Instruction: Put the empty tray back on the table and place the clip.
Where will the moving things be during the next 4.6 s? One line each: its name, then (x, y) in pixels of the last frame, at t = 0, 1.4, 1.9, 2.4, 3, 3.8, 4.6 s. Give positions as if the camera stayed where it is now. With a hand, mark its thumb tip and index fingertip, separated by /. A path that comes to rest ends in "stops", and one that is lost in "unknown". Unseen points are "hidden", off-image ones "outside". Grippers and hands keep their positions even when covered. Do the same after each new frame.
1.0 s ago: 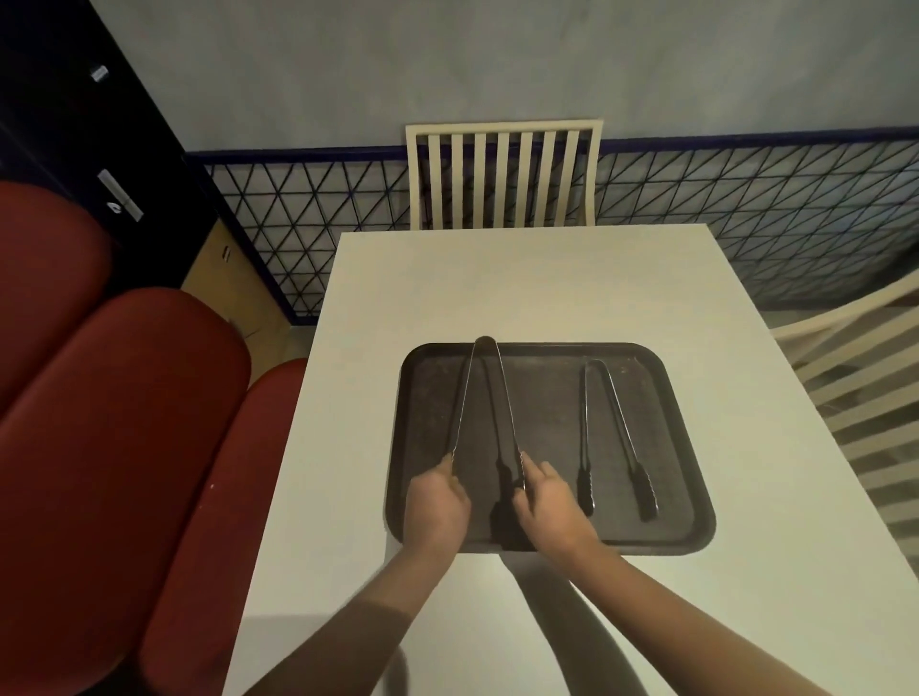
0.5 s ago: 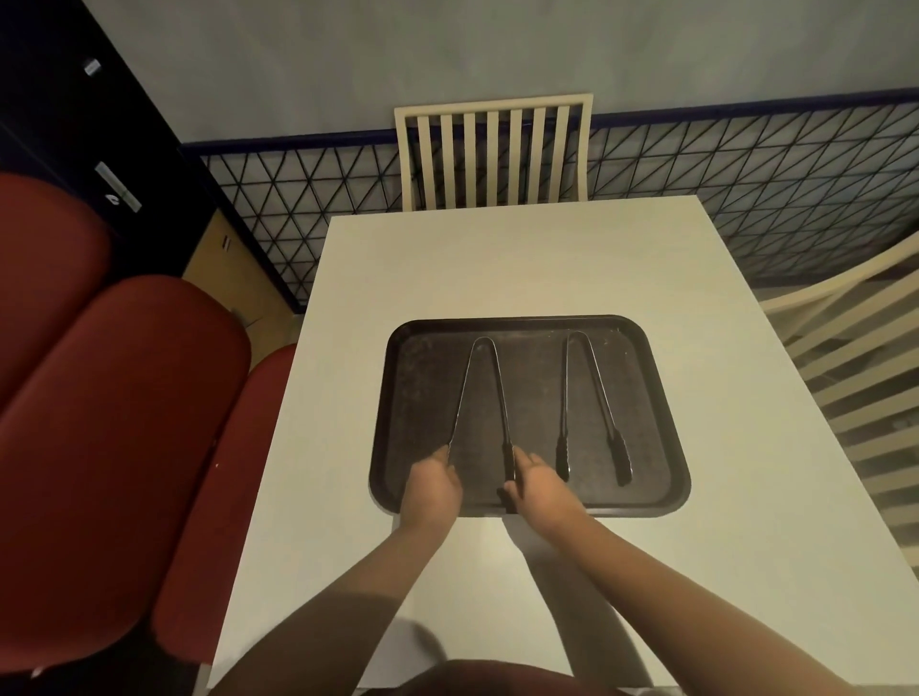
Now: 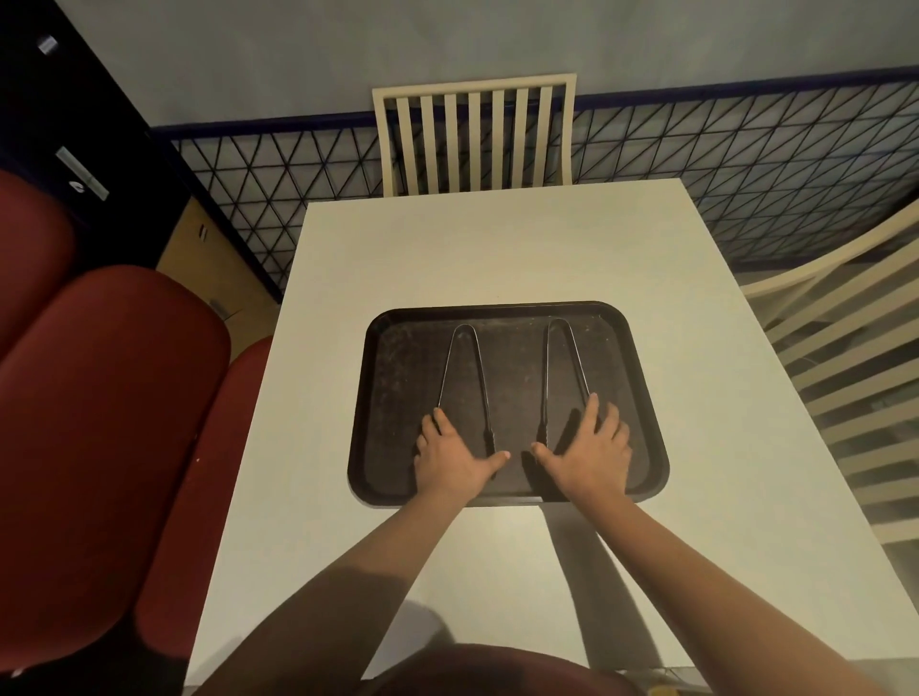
metal tongs: (464, 390) (463, 390) (464, 395) (464, 398) (465, 396) (465, 397) (477, 377)
metal tongs: (566, 387) (549, 388) (548, 394) (550, 397) (551, 397) (549, 397) (560, 375)
left hand: (506, 449)/(435, 402) (499, 444)/(431, 400) (501, 453)/(433, 409) (501, 455)/(431, 411) (501, 452)/(433, 408) (500, 453)/(432, 410) (439, 417)/(409, 401)
right hand: (535, 440)/(597, 396) (528, 448)/(582, 402) (527, 458)/(582, 412) (528, 460)/(584, 413) (528, 456)/(584, 411) (528, 457)/(584, 411) (584, 437)/(611, 413)

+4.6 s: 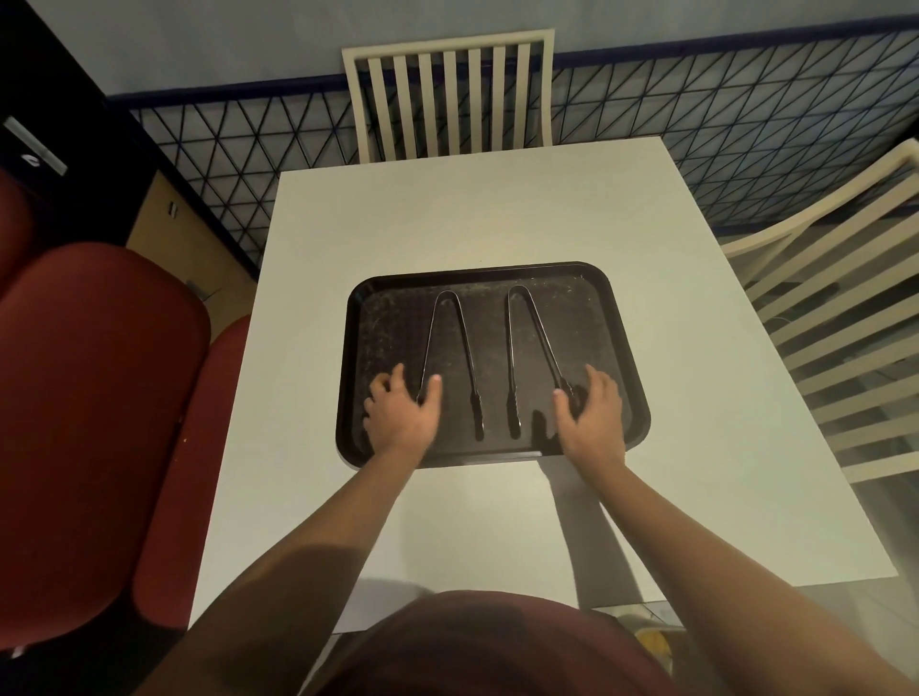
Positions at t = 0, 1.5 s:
dark brown serving tray: (490, 360) (510, 318)
left hand: (424, 380)/(394, 366) (373, 372)/(367, 360)
right hand: (568, 393)/(593, 369) (661, 371)/(662, 353)

